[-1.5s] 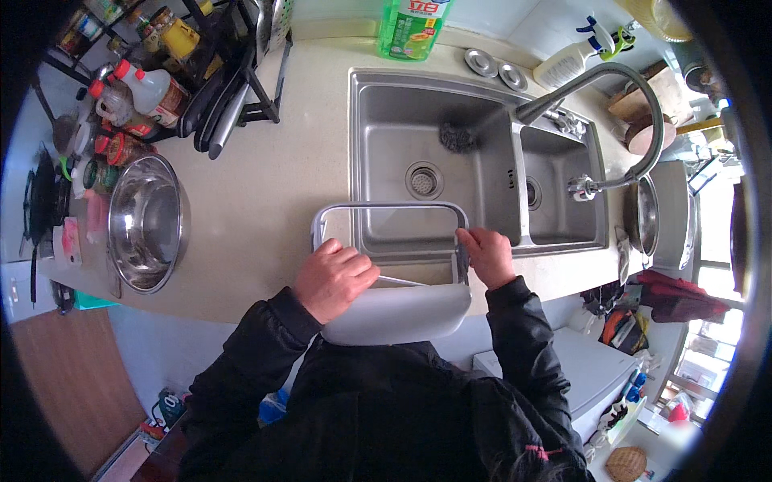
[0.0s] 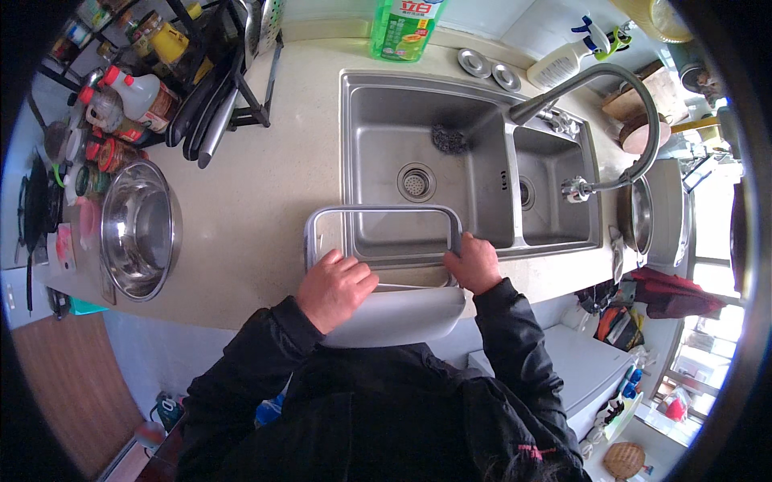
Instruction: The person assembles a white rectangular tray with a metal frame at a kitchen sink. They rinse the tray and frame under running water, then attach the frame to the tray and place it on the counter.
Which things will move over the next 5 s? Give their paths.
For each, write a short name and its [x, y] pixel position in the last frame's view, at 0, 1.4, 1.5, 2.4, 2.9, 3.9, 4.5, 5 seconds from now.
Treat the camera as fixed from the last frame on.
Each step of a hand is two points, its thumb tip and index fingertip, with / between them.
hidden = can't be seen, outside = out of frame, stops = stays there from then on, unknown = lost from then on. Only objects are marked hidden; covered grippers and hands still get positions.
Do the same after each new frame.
white bin lid with grey frame: [385, 280] [386, 278] [385, 279] [386, 279] [387, 280] [448, 247] [484, 223] [472, 214]
left hand: [367, 287]/[369, 284] [314, 260]/[309, 255] [314, 261]/[309, 256] [314, 260]/[312, 262] [313, 257]/[308, 260] [316, 248]/[316, 210] [365, 200]/[361, 177] [406, 249]/[407, 240]
right hand: [448, 255]/[463, 249] [336, 270]/[336, 271] [336, 272]/[335, 271] [341, 277]/[339, 275] [338, 271]/[334, 267] [550, 270]/[555, 246] [571, 235]/[553, 221] [591, 251]/[595, 247]

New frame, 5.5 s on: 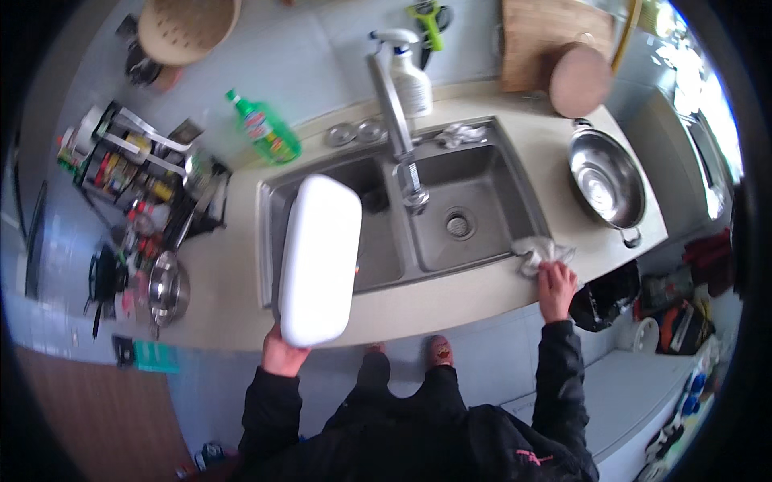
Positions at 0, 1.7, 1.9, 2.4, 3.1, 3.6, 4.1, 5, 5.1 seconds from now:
white bin lid with grey frame: [318, 260] [296, 250] [461, 352] [530, 336] [598, 351] [617, 307] [600, 294] stops
grey-white dishcloth: [542, 253] [232, 255] stops
left hand: [280, 317]/[294, 310] [248, 296]/[259, 280] [382, 340]/[388, 317] [480, 323]/[491, 306] [573, 320]/[570, 311] [577, 314]/[569, 309] [564, 304]/[556, 304] [561, 304]/[548, 305] [561, 305]/[548, 305]
right hand: [542, 274]/[543, 267] [405, 317]/[405, 307] [570, 360]/[559, 343] [591, 356]/[590, 344] [584, 345]/[583, 339] [651, 297]/[644, 290] [627, 287]/[626, 278] [622, 292]/[622, 281] [621, 295]/[622, 283]

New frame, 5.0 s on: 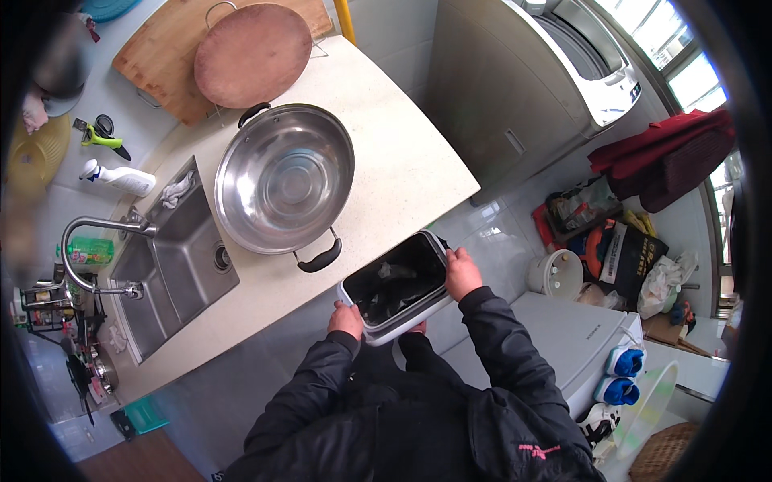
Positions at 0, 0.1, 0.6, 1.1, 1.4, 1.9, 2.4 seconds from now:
white bin lid with grey frame: [398, 289] [398, 289] [398, 289] [385, 279] [405, 299] [434, 295] [434, 295]
left hand: [355, 306]/[342, 309] [355, 306]/[342, 309] [361, 305]/[342, 303] [341, 302]/[334, 296] [342, 313]/[340, 306] [476, 370]/[499, 348] [551, 436]/[581, 428]
right hand: [450, 269]/[449, 254] [450, 274]/[450, 256] [446, 265]/[449, 263] [429, 258]/[430, 256] [443, 281]/[456, 263] [490, 370]/[507, 355] [566, 447]/[578, 448]

